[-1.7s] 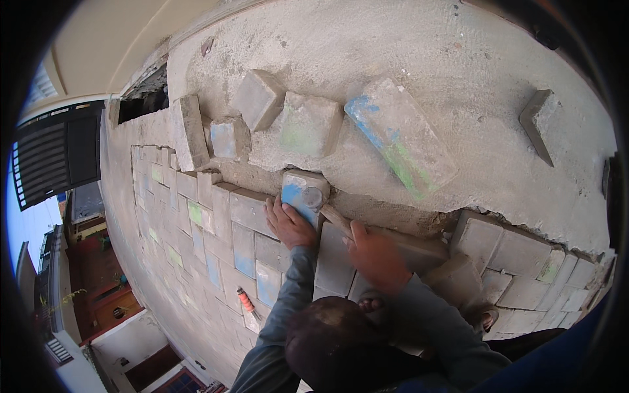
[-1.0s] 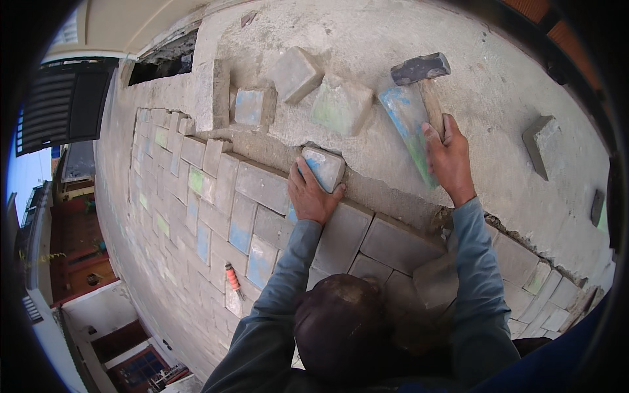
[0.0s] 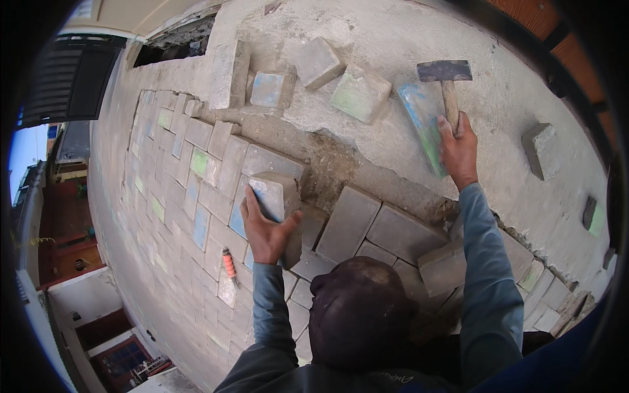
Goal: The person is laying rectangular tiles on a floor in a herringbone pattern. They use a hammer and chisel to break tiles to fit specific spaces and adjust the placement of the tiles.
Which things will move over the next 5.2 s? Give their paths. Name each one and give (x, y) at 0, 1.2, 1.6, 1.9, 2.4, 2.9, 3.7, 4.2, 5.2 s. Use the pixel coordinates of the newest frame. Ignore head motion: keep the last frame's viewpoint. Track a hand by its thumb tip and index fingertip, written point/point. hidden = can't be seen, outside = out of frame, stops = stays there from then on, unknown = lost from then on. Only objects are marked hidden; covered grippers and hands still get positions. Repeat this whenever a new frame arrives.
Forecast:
small sledgehammer with wooden handle: (447, 85) (452, 84) (451, 85) (453, 85) (360, 145) (243, 165) (248, 140) (279, 153) (247, 167)
rectangular paver with large blue paint patch: (276, 208) (293, 238) (296, 238) (250, 190) (262, 177) (266, 173) (264, 177) (269, 172) (265, 175)
left hand: (297, 214)/(245, 187) (269, 239)/(286, 223) (286, 244)/(285, 218) (272, 208)/(232, 185) (283, 194)/(235, 175) (286, 191)/(239, 172) stops
right hand: (441, 118)/(445, 120) (445, 115)/(448, 119) (446, 118)/(449, 122) (447, 116)/(450, 119) (363, 182)/(370, 165) (263, 192)/(273, 176) (265, 188)/(278, 167) (302, 188)/(303, 174) (278, 180)/(276, 161)

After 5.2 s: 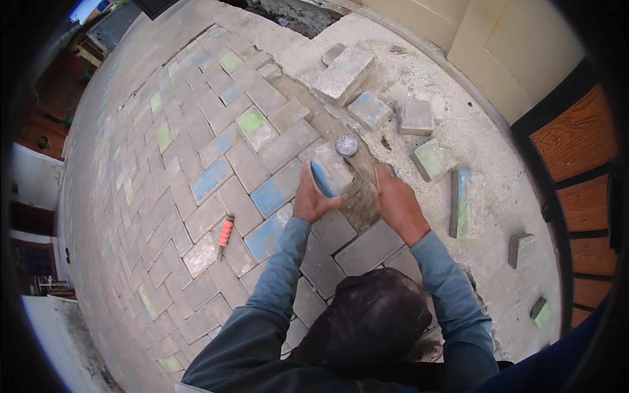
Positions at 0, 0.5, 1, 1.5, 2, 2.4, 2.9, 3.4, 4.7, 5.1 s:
small sledgehammer with wooden handle: (355, 157) (367, 129) (392, 112) (493, 145) (415, 183) (373, 180) (433, 232) (455, 242) (409, 188) (400, 199)
rectangular paver with large blue paint patch: (331, 172) (328, 175) (326, 177) (323, 179) (323, 178) (325, 175) (329, 173) (380, 188) (381, 194) (374, 198)
right hand: (375, 181)/(383, 168) (363, 160)/(375, 149) (361, 157)/(377, 138) (435, 175)/(434, 175) (404, 210)/(411, 205) (378, 214)/(387, 206) (423, 257)/(426, 252) (440, 262)/(441, 258) (415, 208)/(424, 208) (407, 220)/(417, 214)

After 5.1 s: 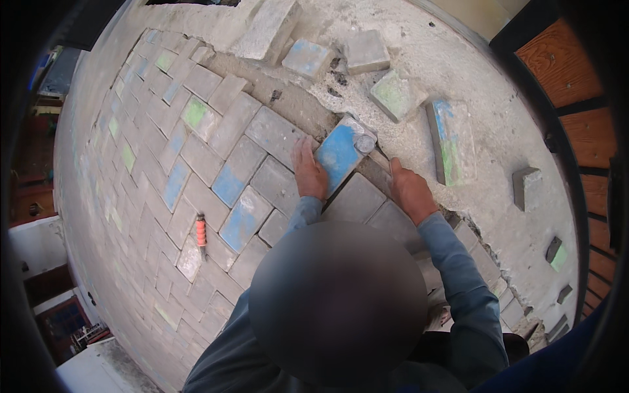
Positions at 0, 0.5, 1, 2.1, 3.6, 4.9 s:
small sledgehammer with wooden handle: (371, 149) (407, 202) (408, 203) (407, 202) (472, 201) hidden
rectangular paver with large blue paint patch: (340, 155) (339, 151) (345, 147) (258, 229) (264, 242) (264, 242)
chisel with orange grip: (201, 233) (201, 233) (201, 233) (201, 233) (394, 146) (415, 153)
left hand: (314, 158)/(307, 140) (361, 164)/(338, 123) (357, 164)/(343, 120) (271, 229)/(235, 202) (397, 150)/(396, 134) (414, 155)/(415, 146)
right hand: (385, 173)/(396, 163) (399, 225)/(403, 225) (399, 225)/(402, 231) (398, 223)/(400, 228) (450, 231)/(452, 233) (565, 250)/(541, 257)

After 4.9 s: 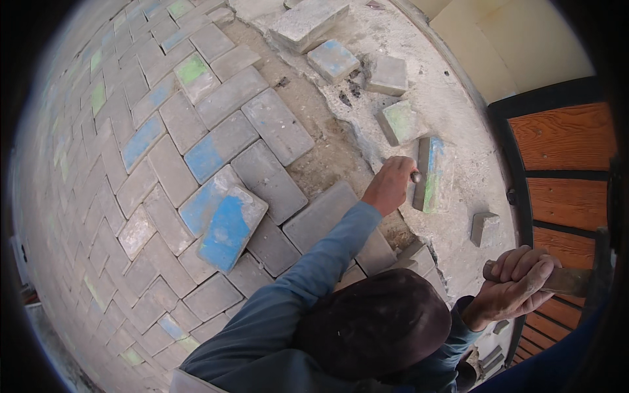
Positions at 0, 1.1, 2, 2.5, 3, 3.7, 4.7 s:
small sledgehammer with wooden handle: (580, 282) (538, 221) (507, 281) (503, 218) (467, 262) (402, 200) (417, 211)
chisel with orange grip: (411, 176) (408, 179) (414, 177) (395, 192) (402, 178) (404, 175) (386, 176)
left hand: (407, 177)/(411, 170) (401, 180)/(408, 170) (405, 180)/(410, 173) (386, 186)/(397, 175) (394, 174)/(397, 165) (393, 172)/(399, 164) (380, 173)/(386, 162)
right hand: (545, 259)/(525, 266) (500, 236)/(492, 243) (466, 245)/(457, 249) (466, 233)/(462, 241) (432, 241)/(429, 243) (391, 217)/(394, 223) (394, 223)/(396, 235)

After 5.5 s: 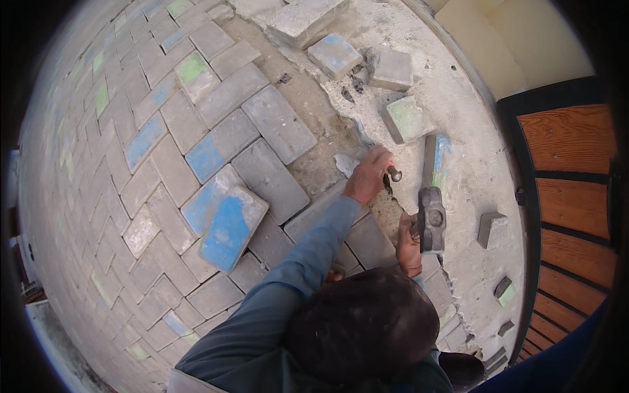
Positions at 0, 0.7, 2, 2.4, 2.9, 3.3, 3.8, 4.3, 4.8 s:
small sledgehammer with wooden handle: (428, 223) (441, 219) (462, 183) (455, 192) stops
rectangular paver with large blue paint patch: (233, 230) (233, 230) (233, 230) (233, 230) (229, 223) (311, 166) (337, 154) (337, 157) (331, 161)
chisel with orange grip: (391, 172) (381, 170) (232, 124) (207, 184) (198, 191) stops
small pale concrete fragment: (345, 165) (345, 165) (345, 165) (344, 168) (379, 254) (342, 258) (342, 258) (346, 257) hidden
left hand: (380, 167)/(385, 158) (375, 167)/(380, 155) (239, 132)/(228, 117) (217, 213)/(198, 192) (243, 245)/(213, 206) (313, 195)/(295, 143) (339, 178)/(334, 134) (325, 151)/(319, 134) (311, 154)/(309, 140)
right hand: (410, 220)/(411, 228) (406, 221)/(408, 232) (459, 203)/(469, 206) (350, 176)/(348, 159) (378, 267)/(382, 244) (337, 269)/(348, 248) (337, 269)/(349, 247) (348, 264)/(351, 248) (340, 268)/(343, 246)

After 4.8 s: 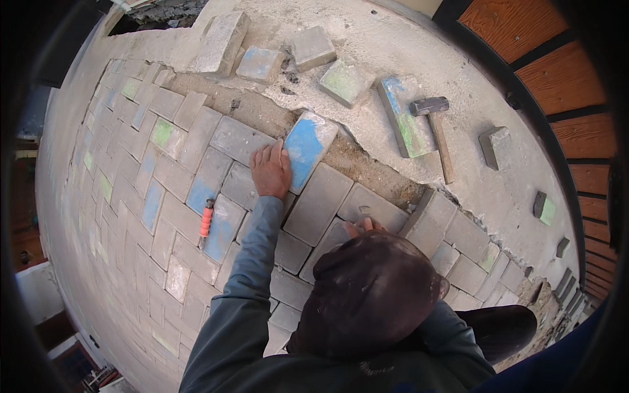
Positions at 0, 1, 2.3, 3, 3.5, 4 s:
small sledgehammer with wooden handle: (435, 124) (435, 124) (429, 123) (434, 115) (305, 117) (285, 154)
right hand: (354, 246)/(348, 223) (481, 291)/(484, 273) (444, 139)/(443, 136) (431, 121)/(444, 122) (336, 147)/(344, 132) (318, 172)/(322, 158)

